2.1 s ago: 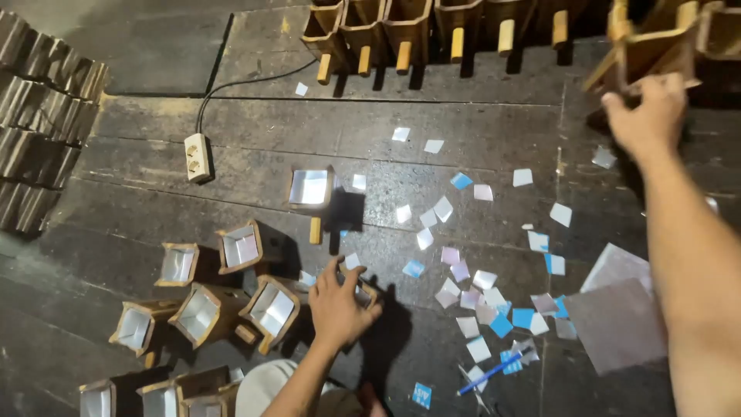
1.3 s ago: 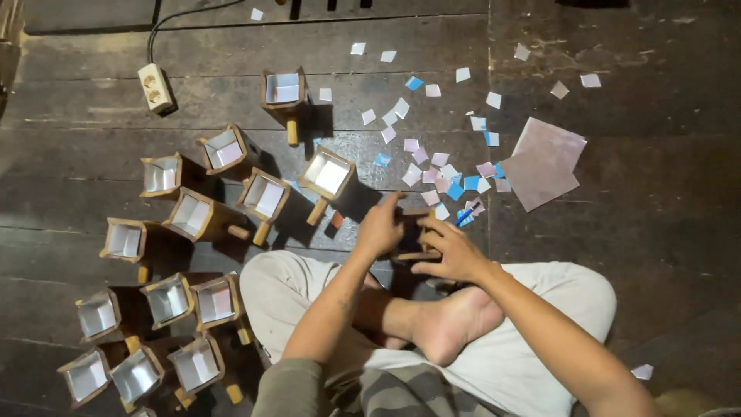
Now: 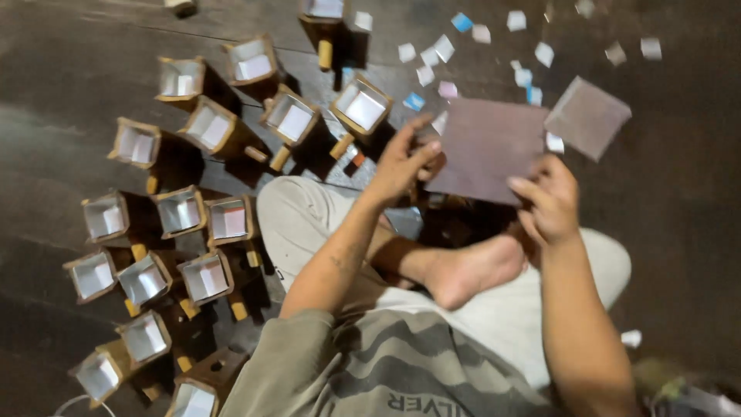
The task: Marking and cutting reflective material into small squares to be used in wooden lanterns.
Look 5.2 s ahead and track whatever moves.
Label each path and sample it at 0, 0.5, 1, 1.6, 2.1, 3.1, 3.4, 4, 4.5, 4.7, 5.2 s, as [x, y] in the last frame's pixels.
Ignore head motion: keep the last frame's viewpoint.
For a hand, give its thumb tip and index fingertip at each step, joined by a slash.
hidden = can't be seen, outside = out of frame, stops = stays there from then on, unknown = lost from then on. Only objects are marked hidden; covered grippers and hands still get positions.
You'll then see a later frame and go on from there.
pinkish reflective square sheet: [487, 151] [427, 168] [432, 207] [436, 216] [436, 218] [440, 220] [439, 220] [449, 222] stops
blue pen: [482, 170] [488, 172] [494, 173] [500, 186] [493, 183] [493, 182] [491, 183] [499, 186] stops
left hand: [436, 145]/[430, 118] [395, 185]/[373, 134] [408, 195]/[398, 171] [417, 192]/[415, 173] [417, 192]/[416, 179] [416, 194]/[418, 181] [417, 193]/[419, 182] [425, 195]/[426, 185] stops
right hand: [514, 181]/[531, 171] [485, 193]/[474, 178] [476, 177]/[482, 176] [471, 201]/[481, 188] [470, 198]/[478, 188] [469, 197]/[476, 186] [468, 196]/[475, 185] [477, 200]/[484, 189] stops

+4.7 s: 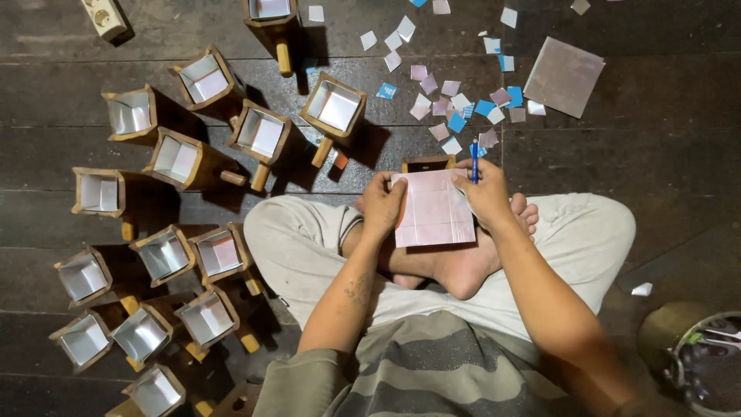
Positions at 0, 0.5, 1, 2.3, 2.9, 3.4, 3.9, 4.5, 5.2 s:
blue pen: [475, 162] [476, 162] [504, 162] [461, 157] [453, 173] [450, 176] [451, 175] [466, 172] [497, 174]
right hand: [456, 178]/[460, 165] [455, 180]/[461, 167] [507, 140]/[484, 151] [422, 171]/[417, 167] [417, 178]/[422, 172] [414, 183]/[417, 178] [415, 183]/[417, 180] [427, 170]/[432, 167] [458, 173]/[461, 171]

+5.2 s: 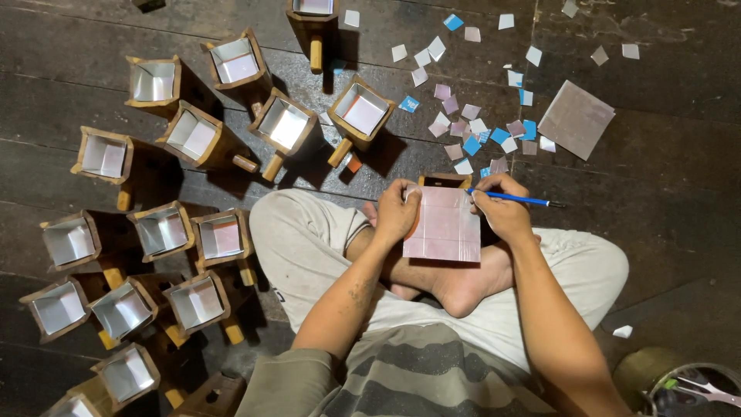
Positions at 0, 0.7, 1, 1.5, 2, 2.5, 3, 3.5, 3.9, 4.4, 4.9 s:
unlined wooden lantern box: [445, 182] [445, 182] [445, 182] [445, 182] [445, 182] [445, 182] [445, 182] [445, 182] [445, 182] [431, 195] [423, 204]
pinkish reflective square sheet: [442, 224] [443, 224] [443, 224] [443, 223] [442, 223] [443, 223] [442, 223] [443, 223] [442, 221] [450, 203] [473, 210]
blue pen: [513, 198] [515, 194] [515, 196] [515, 192] [490, 191] [491, 192] [488, 192] [489, 191] [489, 190] [546, 254] [563, 242]
left hand: [418, 193]/[416, 189] [418, 192]/[417, 188] [419, 192]/[417, 188] [418, 192]/[417, 188] [418, 191]/[417, 187] [419, 191]/[418, 187] [419, 191]/[418, 186] [419, 190]/[417, 186] [419, 190]/[418, 186] [411, 183]/[408, 180] [419, 185]/[419, 167]
right hand: [475, 192]/[478, 190] [472, 193]/[475, 191] [471, 194]/[475, 191] [476, 191]/[480, 189] [456, 189]/[456, 185] [457, 191]/[457, 190] [453, 192]/[454, 191] [452, 193]/[453, 191] [455, 185]/[457, 182] [507, 224]/[513, 202] [512, 211]/[523, 198]

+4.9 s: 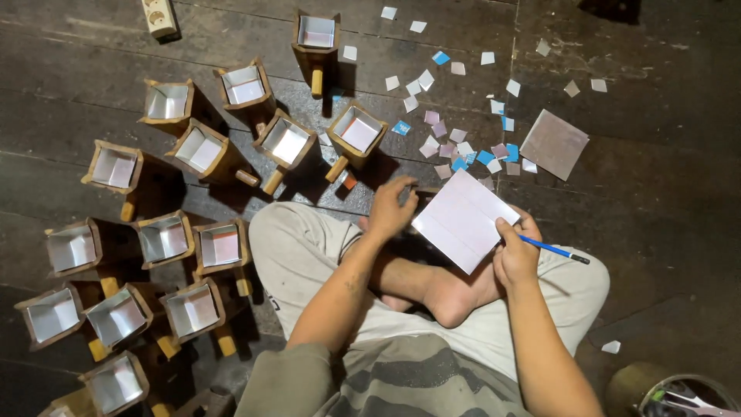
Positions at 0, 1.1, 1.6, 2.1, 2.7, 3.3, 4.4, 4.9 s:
unlined wooden lantern box: [419, 208] [425, 184] stops
pinkish reflective square sheet: [465, 221] [442, 235] stops
blue pen: [549, 248] [499, 216] [492, 218] [492, 217] [490, 216] [490, 216] [505, 212] [462, 205]
left hand: [415, 197]/[415, 181] [413, 207]/[409, 194] [403, 203]/[408, 192] [407, 201]/[410, 189] [412, 199]/[410, 198] stops
right hand: [501, 221]/[510, 208] [462, 213]/[468, 196] [456, 210]/[463, 199] [457, 207]/[463, 197] [457, 207]/[463, 198] [455, 207]/[462, 200] [485, 190]/[476, 191] [427, 202]/[434, 199]

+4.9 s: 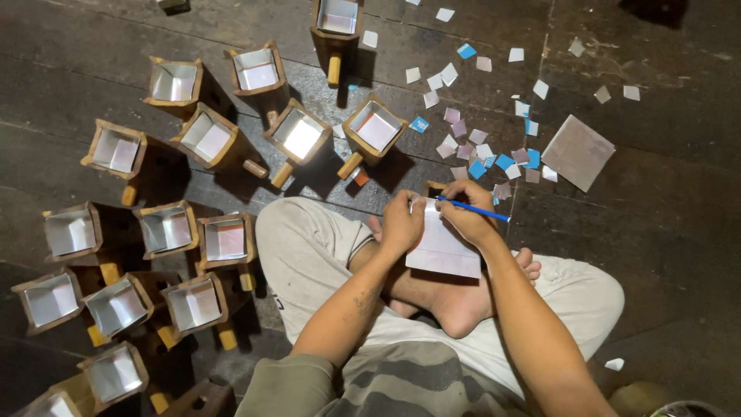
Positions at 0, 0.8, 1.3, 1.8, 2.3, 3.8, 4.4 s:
blue pen: [475, 210] [471, 205] [469, 204] [469, 203] [519, 214] stops
right hand: [438, 204]/[446, 201] [435, 203]/[439, 200] [435, 204]/[439, 201] [435, 205]/[441, 202] [478, 203]/[483, 201] stops

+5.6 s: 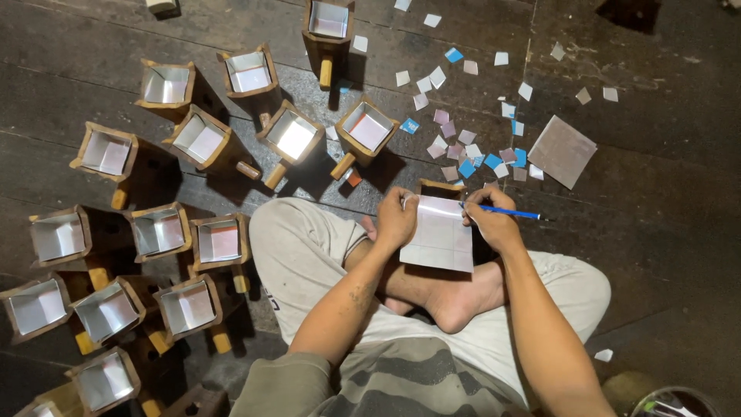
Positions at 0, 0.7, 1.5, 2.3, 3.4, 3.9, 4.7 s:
unlined wooden lantern box: [441, 191] [441, 191] [441, 191] [441, 191] [441, 191] [432, 237] [417, 215]
pinkish reflective square sheet: [439, 233] [437, 233] [437, 234] [438, 235] [460, 216] [482, 229] [456, 231]
blue pen: [509, 213] [511, 218] [483, 203] [484, 205] [546, 264] [583, 264] [545, 235]
left hand: [413, 198]/[410, 198] [413, 197]/[411, 198] [414, 198]/[413, 198] [414, 198]/[412, 198] [419, 192]/[415, 189] [427, 200]/[435, 192] [413, 224]/[396, 219]
right hand: [466, 204]/[469, 204] [470, 204]/[479, 204] [446, 203]/[450, 204] [447, 203]/[449, 204] [500, 234]/[513, 213] [534, 226]/[537, 224] [495, 217]/[506, 210]

